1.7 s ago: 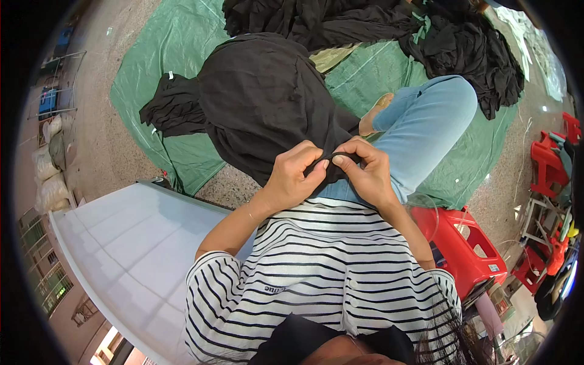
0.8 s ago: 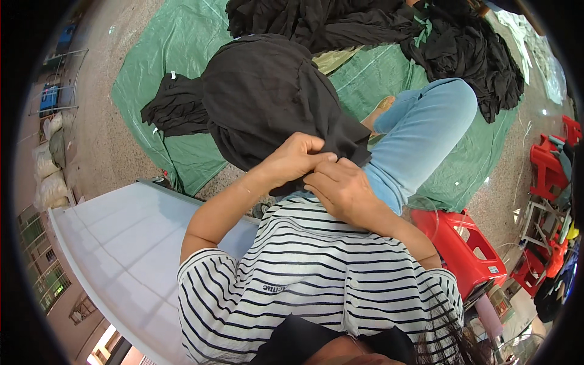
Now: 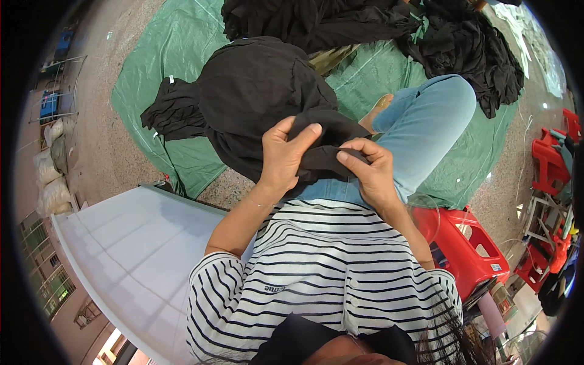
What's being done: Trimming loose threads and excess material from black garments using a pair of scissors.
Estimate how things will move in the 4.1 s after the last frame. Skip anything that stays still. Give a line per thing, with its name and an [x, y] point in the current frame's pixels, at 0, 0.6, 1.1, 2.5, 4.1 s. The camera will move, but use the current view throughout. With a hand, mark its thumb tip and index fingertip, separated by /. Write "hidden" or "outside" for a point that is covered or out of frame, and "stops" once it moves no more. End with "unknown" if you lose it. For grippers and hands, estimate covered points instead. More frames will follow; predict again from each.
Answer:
black garment: [290, 128] [289, 128] [304, 122] [294, 118] hidden
left hand: [317, 126]/[319, 123] [324, 152]/[328, 149] [302, 148]/[298, 149] [293, 142]/[296, 131] unknown
right hand: [335, 159]/[334, 153] [337, 161]/[341, 151] [311, 165]/[316, 154] [305, 145]/[304, 138] outside

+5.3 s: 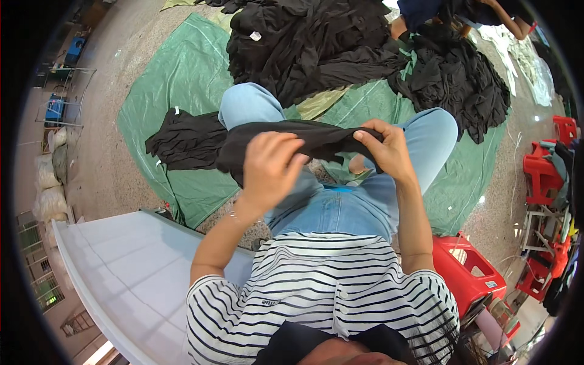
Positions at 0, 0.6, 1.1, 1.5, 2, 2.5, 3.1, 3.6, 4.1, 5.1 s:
black garment: [297, 141] [333, 172] [290, 172] [305, 172] [299, 180] [301, 184] [295, 185] [292, 175] [294, 180] [305, 179]
left hand: [298, 157]/[298, 143] [330, 149]/[332, 147] [294, 122]/[298, 128] [316, 135]/[313, 137] [309, 154]/[308, 157] [311, 162]/[313, 163] [307, 167]/[307, 167] [313, 163]/[320, 176] [326, 170]/[326, 178] [313, 184]/[312, 186]
right hand: [356, 134]/[358, 136] [378, 108]/[383, 105] [310, 162]/[314, 144] [320, 161]/[328, 158] [316, 170]/[322, 163] [320, 165]/[323, 158] [316, 166]/[314, 163] [335, 176]/[335, 176] [311, 219]/[310, 213] [323, 199]/[326, 192]

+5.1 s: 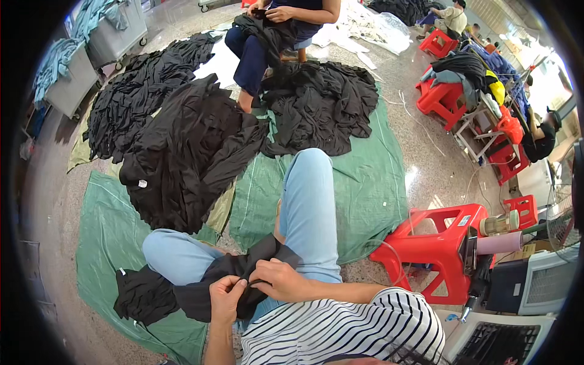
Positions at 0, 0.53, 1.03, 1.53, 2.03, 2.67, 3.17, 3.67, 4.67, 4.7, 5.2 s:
left hand: [244, 281]/[245, 283] [243, 280]/[244, 284] [246, 285]/[247, 290] [248, 286]/[250, 292] [247, 285]/[246, 289] [251, 288]/[253, 292] [252, 288]/[253, 289] [250, 286]/[251, 286] [236, 266]/[239, 268] [235, 265]/[238, 270] [228, 265]/[232, 269]
right hand: [257, 287]/[254, 281] [257, 286]/[254, 280] [258, 290]/[254, 286] [260, 293]/[256, 288] [261, 298]/[257, 294] [260, 291]/[256, 287] [258, 287]/[255, 281] [255, 278]/[254, 279] [247, 301]/[245, 296] [248, 302]/[245, 296] [257, 288]/[253, 283]

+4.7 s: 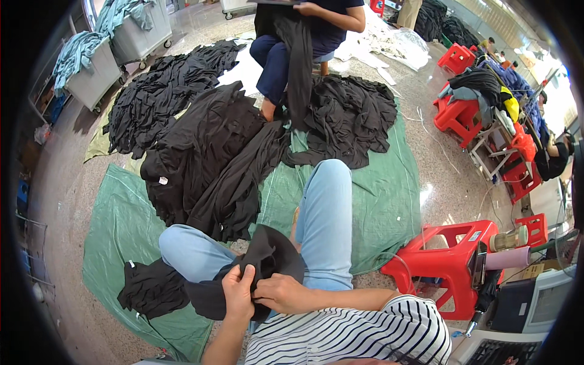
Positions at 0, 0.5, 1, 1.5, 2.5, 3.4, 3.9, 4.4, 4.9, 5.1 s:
black garment: [248, 276] [250, 274] [245, 271] [244, 276] [247, 274] [245, 277] [243, 281] [239, 288] [241, 289] [233, 289]
left hand: [251, 266]/[253, 271] [244, 265]/[248, 269] [228, 259]/[232, 261] [250, 263]/[250, 269] [254, 271]/[254, 275] [259, 280]/[257, 283] [264, 286]/[261, 285] [261, 288]/[259, 290] [263, 271]/[266, 271] [270, 275]/[266, 270]
right hand: [259, 302]/[257, 296] [270, 289]/[266, 284] [271, 279]/[267, 273] [269, 281]/[265, 275] [263, 285]/[262, 279] [270, 288]/[265, 279] [272, 286]/[270, 278] [270, 287]/[269, 281] [270, 270]/[272, 272] [279, 287]/[271, 256]

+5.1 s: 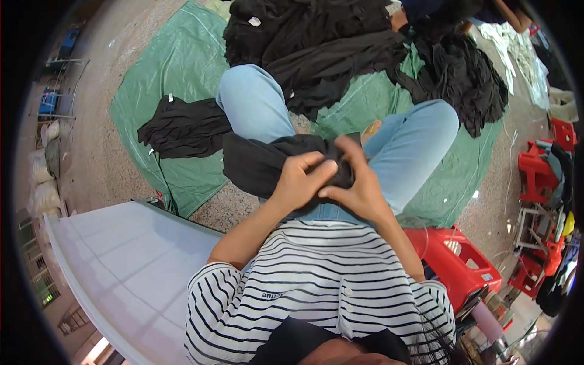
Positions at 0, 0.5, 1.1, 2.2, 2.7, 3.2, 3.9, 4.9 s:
black garment: [283, 164] [382, 221] hidden hidden hidden hidden hidden hidden
black garment with white tags: [183, 128] [183, 128] [183, 128] [162, 128] [249, 117] [271, 128] [297, 126] [278, 147]
left hand: [334, 172]/[332, 164] [281, 231]/[287, 217] [194, 57]/[186, 42] [165, 145]/[161, 143] [299, 162]/[298, 111] [274, 160]/[273, 154] [206, 145]/[201, 131] [305, 108]/[308, 110]
right hand: [333, 189]/[343, 153] [493, 177]/[492, 159] [370, 96]/[356, 75] [365, 178]/[362, 166] [362, 159]/[362, 146] [327, 132]/[325, 116] [428, 74]/[430, 64] [305, 137]/[319, 126]

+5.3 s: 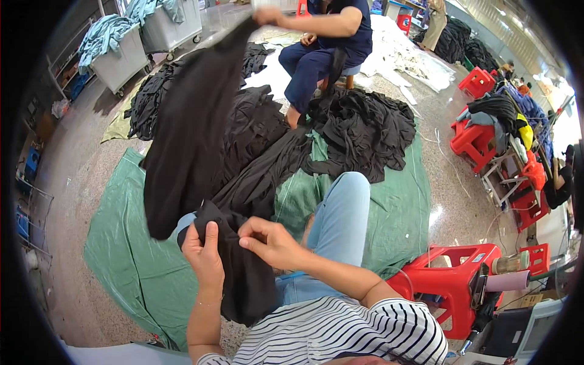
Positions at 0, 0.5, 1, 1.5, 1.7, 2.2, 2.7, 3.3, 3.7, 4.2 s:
left hand: [212, 223]/[216, 222] [257, 255]/[259, 254] [260, 256]/[262, 255] [260, 267]/[264, 266] [263, 268]/[266, 268] [268, 277]/[264, 272] [266, 281]/[265, 278] [259, 273]/[266, 274] [262, 257]/[267, 263] [267, 259]/[267, 266]
right hand: [242, 242]/[245, 241] [269, 267]/[267, 260] [269, 276]/[270, 268] [273, 273]/[270, 266] [273, 273]/[271, 266] [274, 277]/[271, 270] [274, 275]/[273, 271] [267, 280]/[269, 276] [263, 293]/[263, 286] [274, 281]/[278, 274]

